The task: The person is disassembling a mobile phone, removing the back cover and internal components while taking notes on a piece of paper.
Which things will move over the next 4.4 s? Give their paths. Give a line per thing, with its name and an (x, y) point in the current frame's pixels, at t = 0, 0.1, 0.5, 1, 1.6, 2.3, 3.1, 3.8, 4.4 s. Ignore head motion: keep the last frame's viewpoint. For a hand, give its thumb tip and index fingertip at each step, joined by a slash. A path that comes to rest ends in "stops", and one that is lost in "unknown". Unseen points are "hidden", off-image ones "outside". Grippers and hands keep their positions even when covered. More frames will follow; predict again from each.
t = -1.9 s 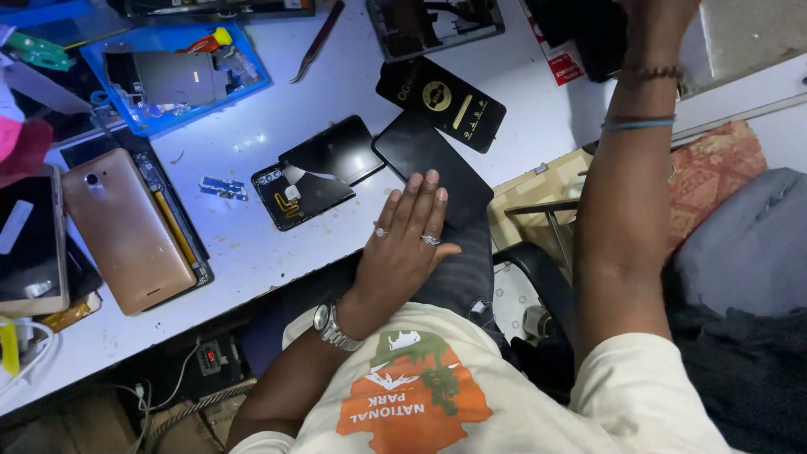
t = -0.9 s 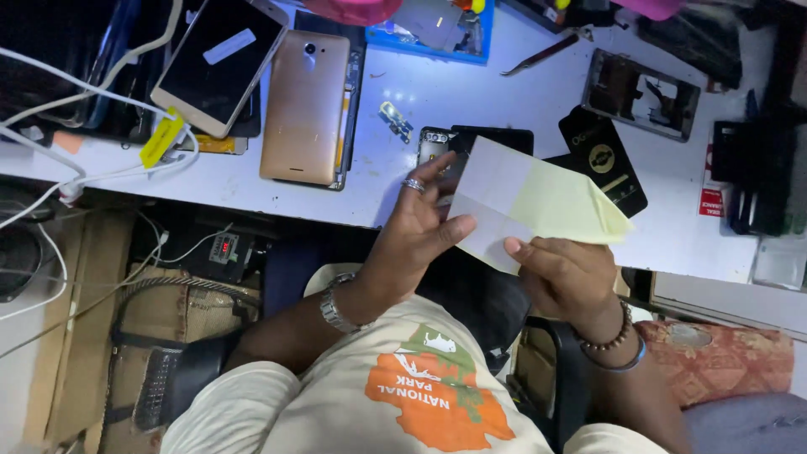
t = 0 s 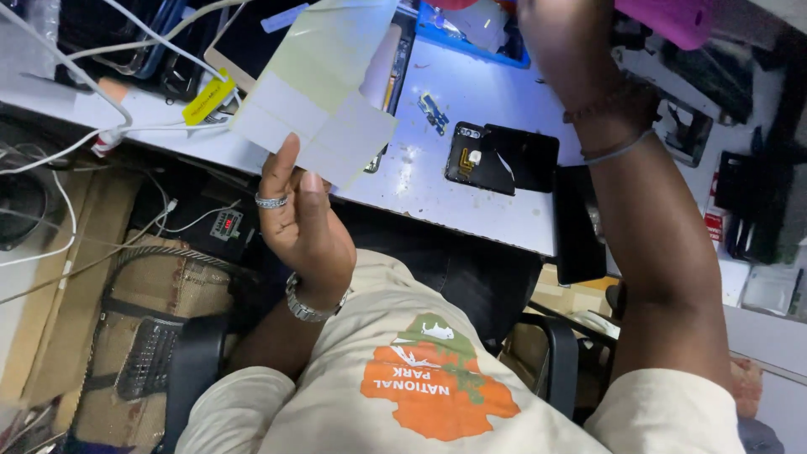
white and yellow label sheet: (322, 95) (325, 93) (350, 97) (378, 104) (485, 148) (553, 203) (541, 245) (530, 244) (524, 253)
clear ballpoint pen: hidden hidden hidden hidden hidden hidden (684, 204) (638, 265) (579, 253)
black Huawei phone with exposed battery: (580, 227) (580, 227) (580, 227) (580, 227) (598, 220) (628, 194) stops
left hand: (314, 182)/(297, 152) (313, 182)/(295, 145) (329, 183)/(313, 143) (370, 195)/(342, 147) (476, 252)/(453, 191) (508, 270)/(512, 226) (522, 258)/(524, 261) (514, 252)/(524, 250) (510, 251)/(522, 245)

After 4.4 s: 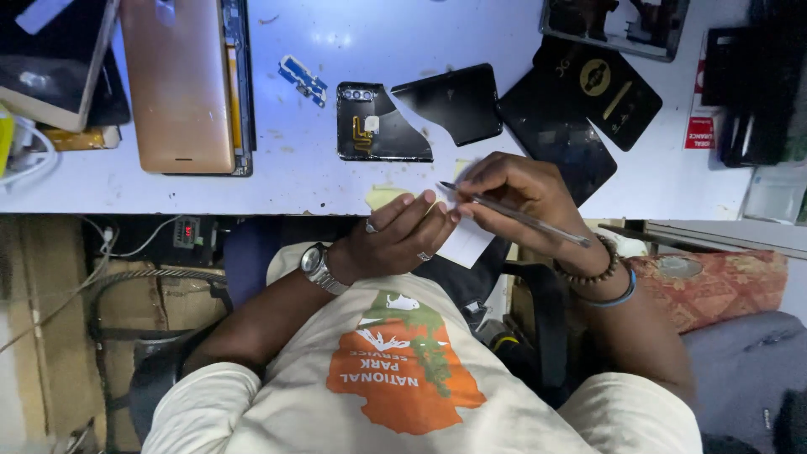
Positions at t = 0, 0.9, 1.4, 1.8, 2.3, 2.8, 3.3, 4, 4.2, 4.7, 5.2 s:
clear ballpoint pen: (517, 214) (528, 222) (528, 220) (528, 222) (530, 222) (529, 222) (532, 220) (533, 219) (535, 217) (534, 214) (560, 206)
right hand: (463, 205)/(466, 192) (460, 202)/(480, 213) (463, 203)/(487, 214) (463, 201)/(487, 214) (463, 201)/(488, 216) (464, 200)/(491, 217) (465, 197)/(493, 214) (466, 194)/(495, 213) (467, 193)/(495, 209) (469, 192)/(496, 207) (490, 184)/(505, 185)

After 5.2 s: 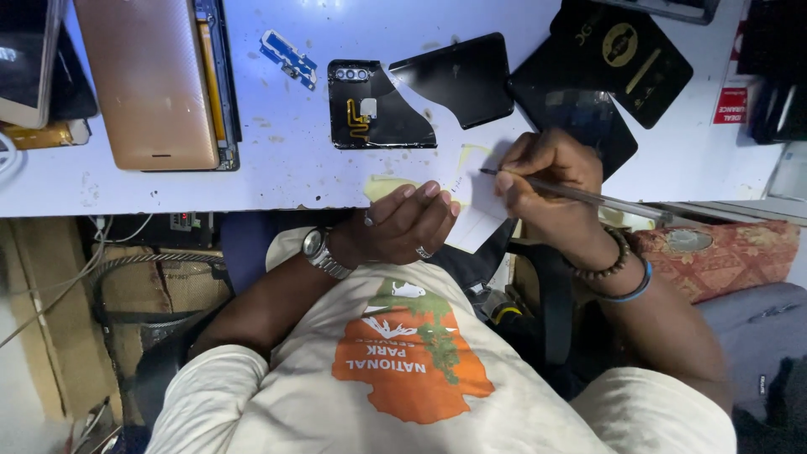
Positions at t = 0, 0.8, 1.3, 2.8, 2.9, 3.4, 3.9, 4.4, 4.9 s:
white and yellow label sheet: (469, 199) (501, 154) (514, 161) (503, 163) (503, 169) (504, 161) (516, 175) (522, 183) (514, 211)
clear ballpoint pen: (574, 194) (647, 233) (592, 239) (601, 223) (589, 230) (593, 239) (607, 246) (613, 222) (604, 238)
left hand: (445, 197)/(452, 204) (417, 201)/(449, 182) (507, 176)/(501, 132) (498, 187)/(496, 177) (495, 179)/(490, 163) (506, 187)/(511, 179) (511, 196)/(514, 192) (504, 201)/(511, 195) (510, 181)/(504, 182)
right hand: (497, 170)/(514, 171) (568, 177)/(600, 163) (526, 187)/(547, 166) (527, 171)/(526, 169) (520, 176)/(520, 174) (532, 176)/(531, 176) (538, 183)/(532, 183) (544, 181)/(532, 179) (535, 191)/(530, 184)

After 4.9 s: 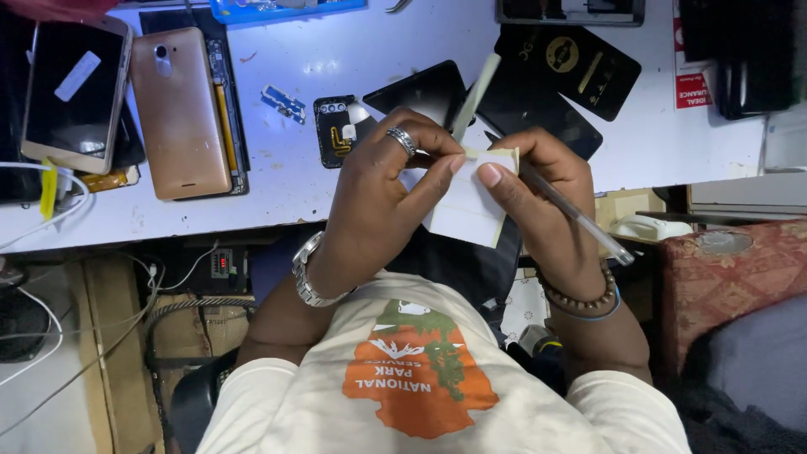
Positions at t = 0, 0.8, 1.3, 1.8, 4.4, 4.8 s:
white and yellow label sheet: (473, 187) (482, 201) (473, 209) (479, 204) hidden hidden
clear ballpoint pen: (561, 202) (573, 200) (571, 213) (588, 210) hidden (651, 15)
small white sticker label: hidden hidden (460, 193) (462, 162) (479, 156) (489, 161)
left hand: (458, 155)/(455, 159) (461, 171)/(460, 174) (466, 184)/(467, 180) (455, 155)/(455, 155) (434, 169)/(475, 160) (447, 171)/(484, 151)
right hand: (489, 167)/(491, 167) (489, 179)/(494, 182) (484, 187)/(490, 189) (501, 184)/(505, 184) unknown

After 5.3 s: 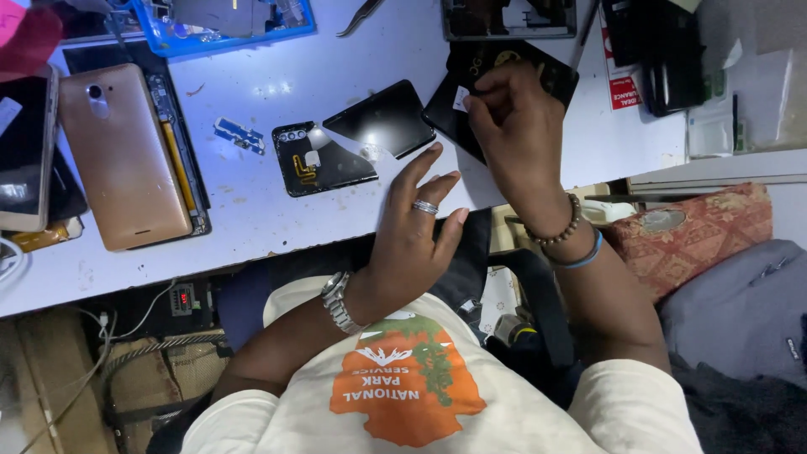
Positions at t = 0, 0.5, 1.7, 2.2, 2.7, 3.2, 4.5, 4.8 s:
small white sticker label: (462, 98) (461, 105) (466, 107) (466, 109) (477, 112) hidden hidden hidden
black Huawei phone with exposed battery: (464, 121) (464, 121) (464, 121) (490, 130) (495, 141) (496, 160) (453, 179) (431, 202)
plain black broken back cover piece: (386, 119) (386, 119) (386, 119) (386, 119) (386, 119) (435, 99) (398, 162) (368, 144)
left hand: (465, 208)/(457, 174) (483, 206)/(472, 169) (491, 200)/(478, 150) (480, 213)/(480, 177) (447, 238)/(451, 209) (449, 141)/(428, 97) (381, 167)/(391, 143) (444, 234)/(407, 160)
right hand: (470, 100)/(483, 88) (464, 102)/(471, 102) (475, 127)/(468, 111) (477, 176)/(518, 104) (492, 169)/(519, 107) (508, 181)/(490, 145) (516, 188)/(428, 182) (524, 212)/(437, 213)

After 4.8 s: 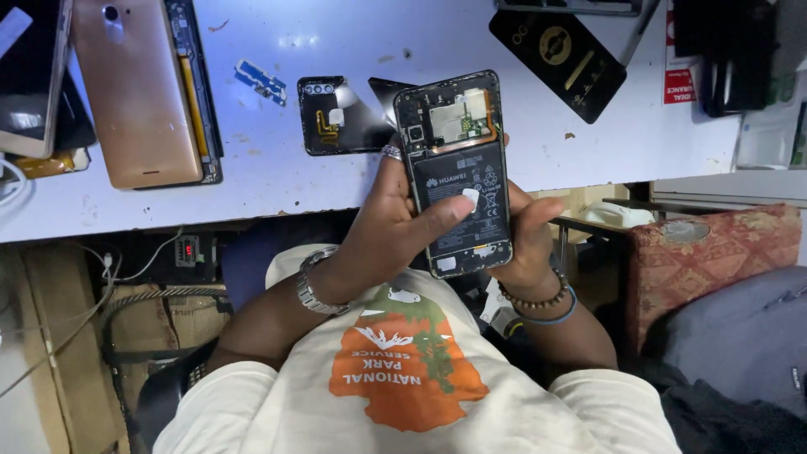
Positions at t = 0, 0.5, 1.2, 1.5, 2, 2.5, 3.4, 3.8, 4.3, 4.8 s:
black Huawei phone with exposed battery: (454, 174) (455, 170) (446, 182) (430, 194) (432, 204) (435, 207) (422, 188) (427, 187) (434, 179) (430, 176)
left hand: (466, 207)/(435, 124) (462, 193)/(446, 132) (391, 155)/(468, 157) (360, 153)/(480, 194) (365, 162)/(480, 197) (365, 168)/(481, 206) (363, 131)/(466, 196) (370, 130)/(476, 187) (374, 128)/(475, 169) (355, 140)/(463, 200)
right hand: (555, 194)/(460, 185) (457, 213)/(452, 181) (475, 216)/(448, 162) (432, 257)/(422, 209) (432, 261)/(417, 212) (433, 263)/(421, 210) (415, 283)/(400, 241) (410, 293)/(406, 250) (409, 291)/(420, 245) (415, 284)/(435, 229)

